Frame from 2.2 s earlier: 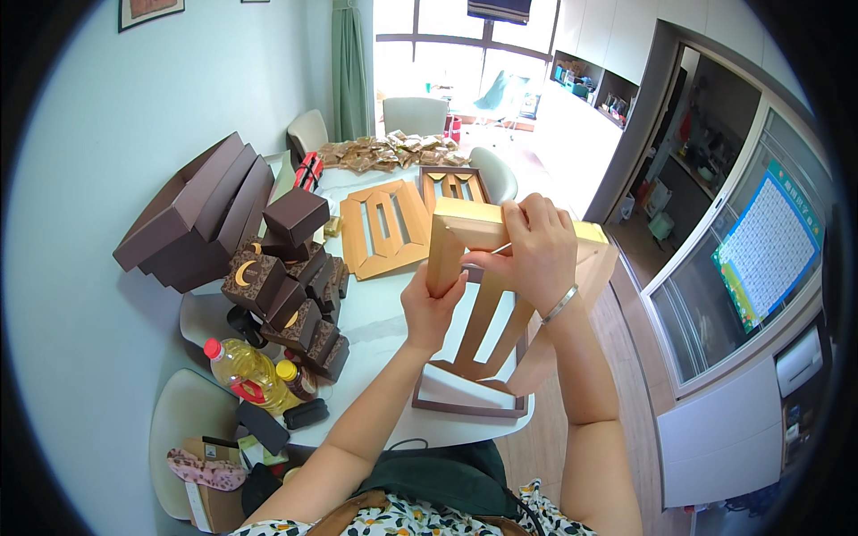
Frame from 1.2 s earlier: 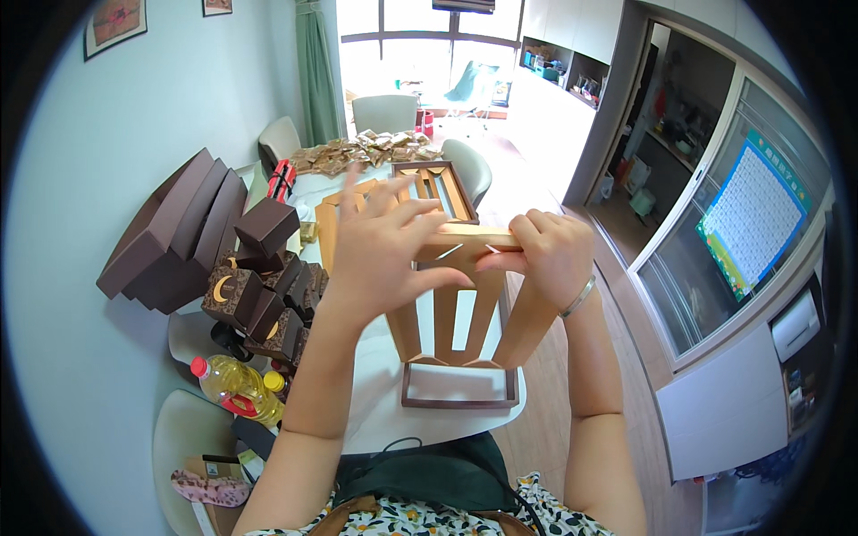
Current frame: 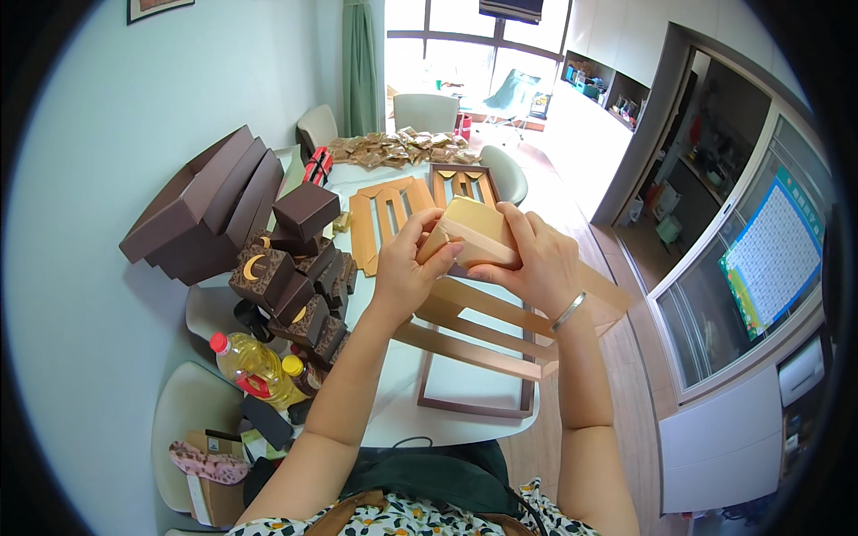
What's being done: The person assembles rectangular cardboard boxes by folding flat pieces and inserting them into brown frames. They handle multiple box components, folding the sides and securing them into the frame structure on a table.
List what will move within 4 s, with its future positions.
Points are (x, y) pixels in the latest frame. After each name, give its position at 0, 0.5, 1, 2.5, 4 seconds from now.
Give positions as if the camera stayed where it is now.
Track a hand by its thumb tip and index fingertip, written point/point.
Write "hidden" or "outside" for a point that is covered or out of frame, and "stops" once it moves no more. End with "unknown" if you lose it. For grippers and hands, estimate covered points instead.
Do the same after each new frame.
gold cardboard box insert: (489, 301) (481, 295) (475, 311) (489, 299) (506, 307)
left hand: (459, 246)/(444, 215) (452, 249)/(435, 215) (466, 279)/(459, 249) (491, 271)/(506, 245) (481, 252)/(459, 206)
right hand: (471, 275)/(503, 209) (466, 262)/(487, 231) (456, 279)/(473, 258) (538, 261)/(538, 232) (485, 249)/(515, 237)

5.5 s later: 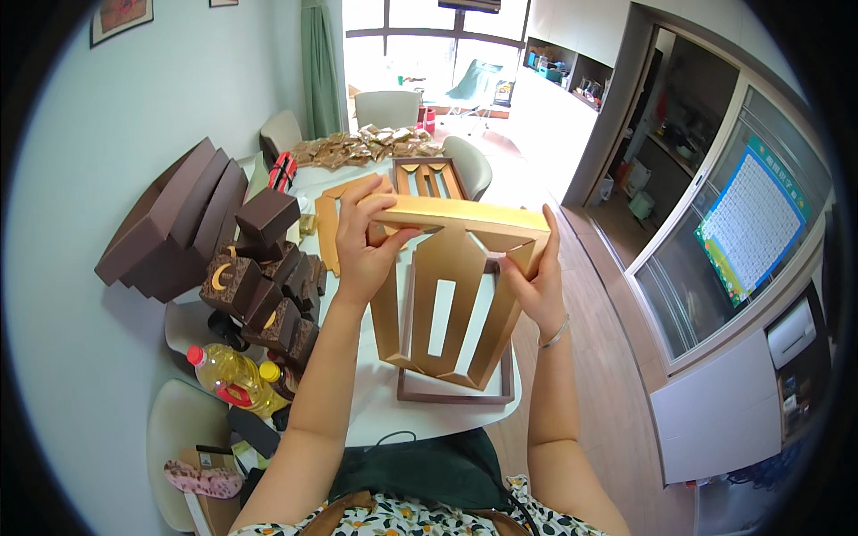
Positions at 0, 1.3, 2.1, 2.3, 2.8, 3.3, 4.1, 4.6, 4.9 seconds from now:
gold cardboard box insert: (448, 295) (463, 327) (462, 328) (461, 328) (453, 326) (456, 326) (456, 311) stops
brown rectangular box frame: (456, 326) (456, 326) (456, 326) (456, 326) (453, 318) stops
left hand: (415, 231)/(392, 189) (427, 290)/(413, 275) (427, 300)/(413, 299) (428, 300)/(414, 294) (422, 298)/(409, 290) (430, 385)/(425, 337) (427, 385)/(416, 345) (437, 404)/(433, 357) (431, 399)/(430, 358)
right hand: (511, 254)/(547, 206) (499, 307)/(505, 310) (497, 303)/(508, 300) (496, 303)/(507, 300) (487, 304)/(499, 299) (478, 372)/(485, 347) (481, 385)/(483, 361) (465, 400)/(473, 361) (465, 399)/(472, 363)

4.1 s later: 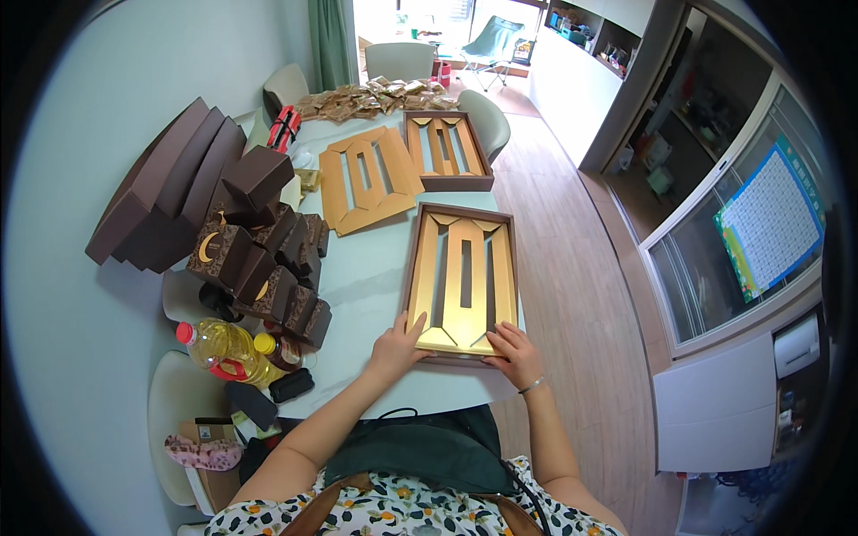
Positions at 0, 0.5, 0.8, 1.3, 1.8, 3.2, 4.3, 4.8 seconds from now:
left hand: (431, 356)/(421, 314) (441, 376)/(438, 326) (435, 370)/(436, 327) (457, 369)/(430, 319) (447, 378)/(442, 327) (463, 325)/(429, 277) (442, 372)/(428, 348) (443, 370)/(429, 354)
right hand: (487, 360)/(491, 334) (469, 373)/(481, 333) (469, 371)/(479, 334) (457, 371)/(486, 335) (448, 372)/(447, 335) (413, 246)/(421, 224) (458, 380)/(471, 349) (455, 368)/(469, 356)

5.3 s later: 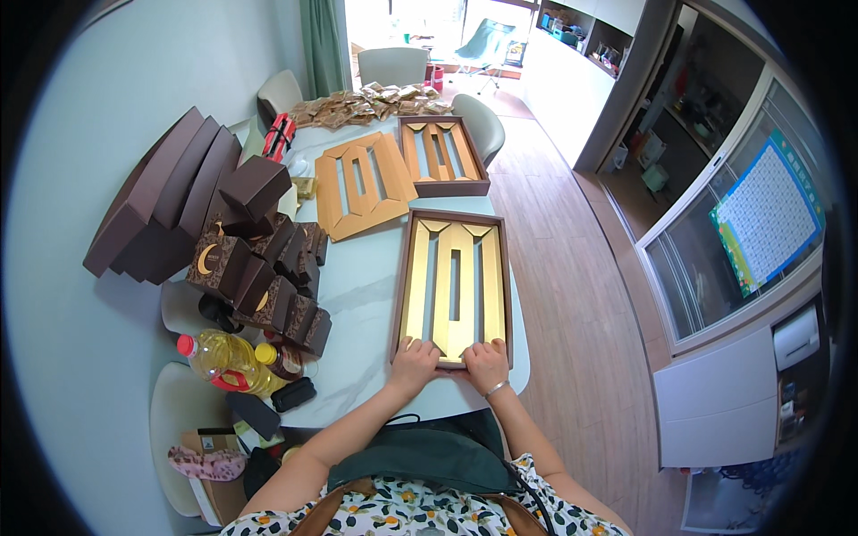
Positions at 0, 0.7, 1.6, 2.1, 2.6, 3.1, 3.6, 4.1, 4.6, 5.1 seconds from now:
left hand: (445, 373)/(432, 360) (438, 375)/(434, 354) (453, 343)/(440, 332) (454, 346)/(444, 340) (461, 345)/(450, 340) (463, 349)/(446, 348) (464, 352)/(446, 351) (463, 352)/(446, 351) (461, 348)/(447, 345) (424, 330)/(399, 300)
right hand: (455, 372)/(470, 359) (482, 377)/(488, 345) (442, 323)/(468, 334) (446, 325)/(462, 341) (441, 317)/(459, 332) (447, 261)/(459, 263) (448, 237)/(463, 236) (448, 244)/(461, 242) (442, 292)/(461, 289) (446, 309)/(467, 297)

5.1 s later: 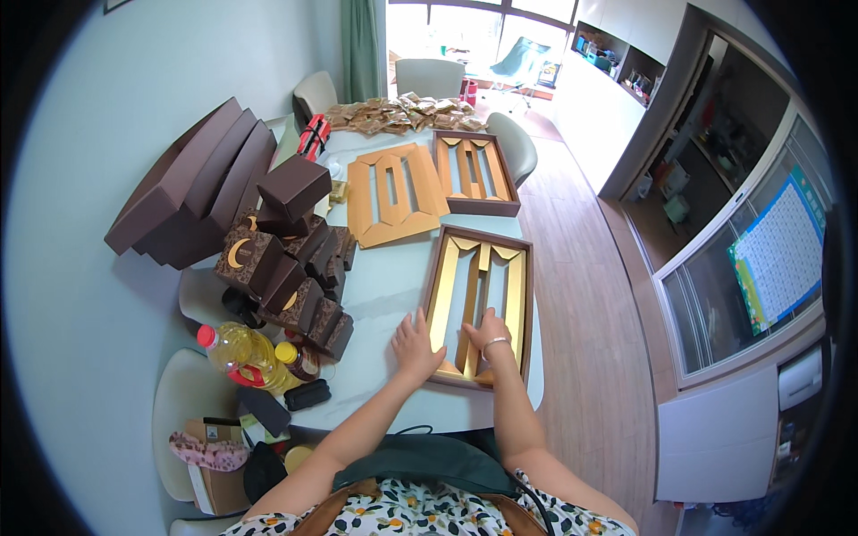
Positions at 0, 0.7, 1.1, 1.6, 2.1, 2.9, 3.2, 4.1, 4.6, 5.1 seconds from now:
gold cardboard box insert: (479, 304) (480, 305) (487, 303) (484, 301) (486, 314) (485, 318) stops
brown rectangular box frame: (479, 304) (480, 305) (487, 303) (482, 301) (484, 314) (484, 318) stops
left hand: (444, 344)/(423, 312) (434, 347)/(421, 316) (426, 344)/(419, 316) (431, 337)/(424, 320) stops
right hand: (467, 325)/(489, 316) (428, 316)/(439, 320) (427, 292)/(435, 320) (424, 296)/(436, 302) (435, 269)/(448, 271) (463, 245)/(479, 231) (463, 257)/(478, 249) (473, 259)/(479, 245) (514, 272)/(521, 256) (511, 270)/(522, 259)

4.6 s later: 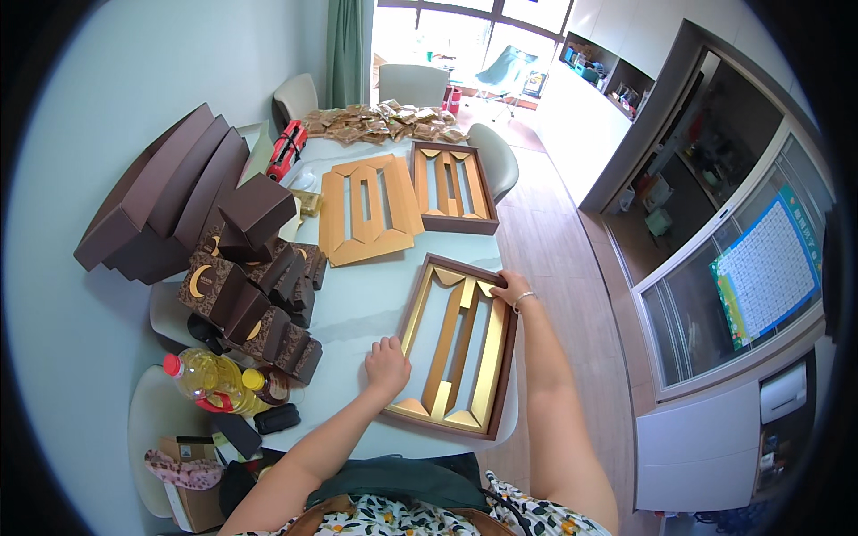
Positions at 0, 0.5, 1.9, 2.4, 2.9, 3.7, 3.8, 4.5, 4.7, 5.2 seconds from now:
right hand: (489, 292)/(497, 276) (486, 290)/(498, 279) (489, 288)/(505, 281) (486, 299)/(509, 289) (491, 313)/(507, 310) (491, 351)/(511, 343) (490, 350)/(511, 342) (490, 379)/(510, 369) (487, 378)/(508, 369) (486, 389)/(506, 374)

